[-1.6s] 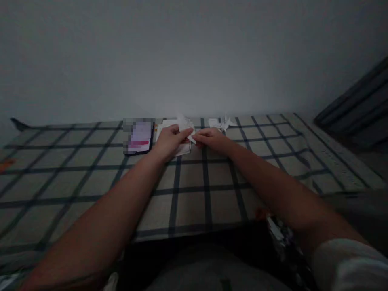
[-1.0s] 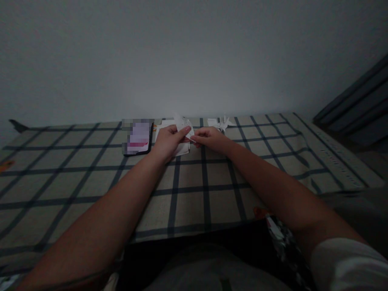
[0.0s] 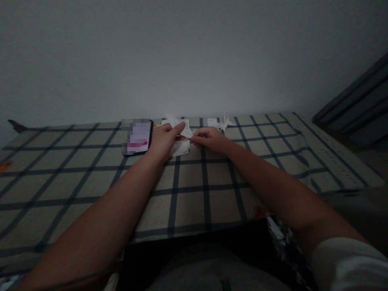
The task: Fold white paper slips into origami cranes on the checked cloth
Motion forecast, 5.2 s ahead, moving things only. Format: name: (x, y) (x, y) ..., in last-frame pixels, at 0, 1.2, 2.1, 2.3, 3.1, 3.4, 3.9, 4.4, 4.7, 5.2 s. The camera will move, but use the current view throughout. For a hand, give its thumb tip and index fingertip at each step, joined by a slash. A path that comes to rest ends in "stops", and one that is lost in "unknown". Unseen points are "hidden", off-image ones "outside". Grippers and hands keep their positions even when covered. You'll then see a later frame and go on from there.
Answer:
partly folded white paper crane: (181, 126) (190, 128) (194, 133) (192, 131) (192, 134) (191, 133) stops
left hand: (187, 123)/(185, 128) (190, 127)/(183, 134) (190, 125)/(189, 130) (190, 125)/(190, 134) (191, 128)/(190, 134) (192, 128)/(191, 133) (191, 128)/(191, 133) (195, 136)/(194, 136) (192, 134)/(193, 133) (191, 136)/(191, 135)
right hand: (190, 140)/(194, 144) (194, 132)/(197, 129) (191, 139)/(189, 132) (191, 137)/(192, 135) (190, 141)/(191, 133) (190, 140)/(192, 136) (192, 136)/(193, 136) (194, 134)/(194, 132) (192, 137)/(192, 134) (192, 137)/(191, 136)

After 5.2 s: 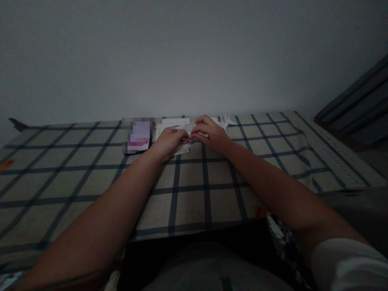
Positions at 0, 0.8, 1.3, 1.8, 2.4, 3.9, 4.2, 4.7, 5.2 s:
left hand: (191, 135)/(192, 134) (190, 135)/(190, 133) (197, 136)/(196, 133) (193, 139)/(193, 136) (197, 130)/(194, 132) (195, 132)/(192, 135) stops

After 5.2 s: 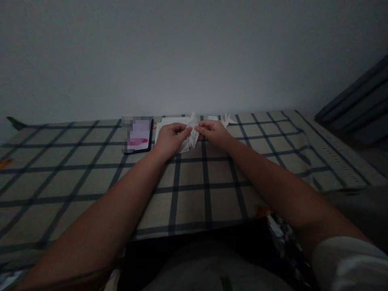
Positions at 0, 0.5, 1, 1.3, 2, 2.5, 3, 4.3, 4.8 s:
left hand: (192, 129)/(190, 133) (191, 129)/(191, 132) (192, 128)/(192, 132) (191, 128)/(192, 132) (195, 129)/(191, 133) (194, 126)/(191, 134) (199, 134)/(195, 129) (197, 134)/(190, 142) (199, 134)/(196, 140)

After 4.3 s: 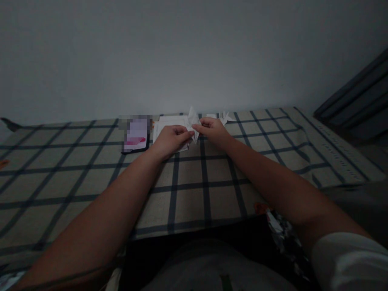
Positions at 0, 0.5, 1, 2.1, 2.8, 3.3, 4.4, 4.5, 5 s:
left hand: (195, 132)/(188, 141) (197, 132)/(194, 138) (196, 133)/(193, 139) (196, 136)/(192, 139) (196, 137)/(194, 134) (192, 129)/(186, 135) stops
right hand: (192, 126)/(198, 132) (194, 123)/(202, 129) (194, 123)/(202, 130) (193, 123)/(202, 129) (192, 124)/(198, 131) (190, 126)/(196, 131) (190, 133)/(196, 139) (190, 133)/(195, 139) (188, 136)/(195, 141)

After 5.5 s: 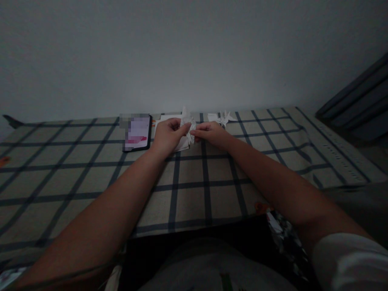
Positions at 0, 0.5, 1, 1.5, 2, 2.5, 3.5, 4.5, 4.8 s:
right hand: (189, 134)/(196, 140) (189, 136)/(195, 141) (190, 136)/(193, 141) (191, 130)/(198, 136) (192, 126)/(199, 133) (192, 126)/(198, 124) (195, 123)/(195, 120) (193, 133)/(190, 129) (195, 131)/(191, 128)

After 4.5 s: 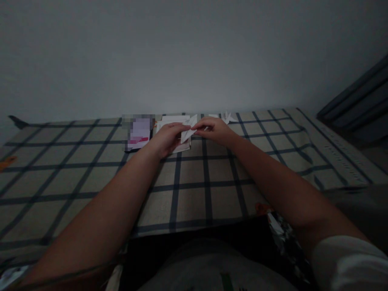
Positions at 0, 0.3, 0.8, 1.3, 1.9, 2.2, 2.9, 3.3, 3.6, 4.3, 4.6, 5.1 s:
right hand: (194, 134)/(191, 130) (196, 132)/(192, 129) (196, 137)/(193, 133) (197, 136)/(194, 135) (195, 133)/(196, 130) (196, 132)/(197, 129) (196, 133)/(196, 132) (194, 123)/(197, 119) (192, 127)/(195, 130) (192, 130)/(195, 133) (191, 132)/(194, 137) (192, 132)/(196, 138)

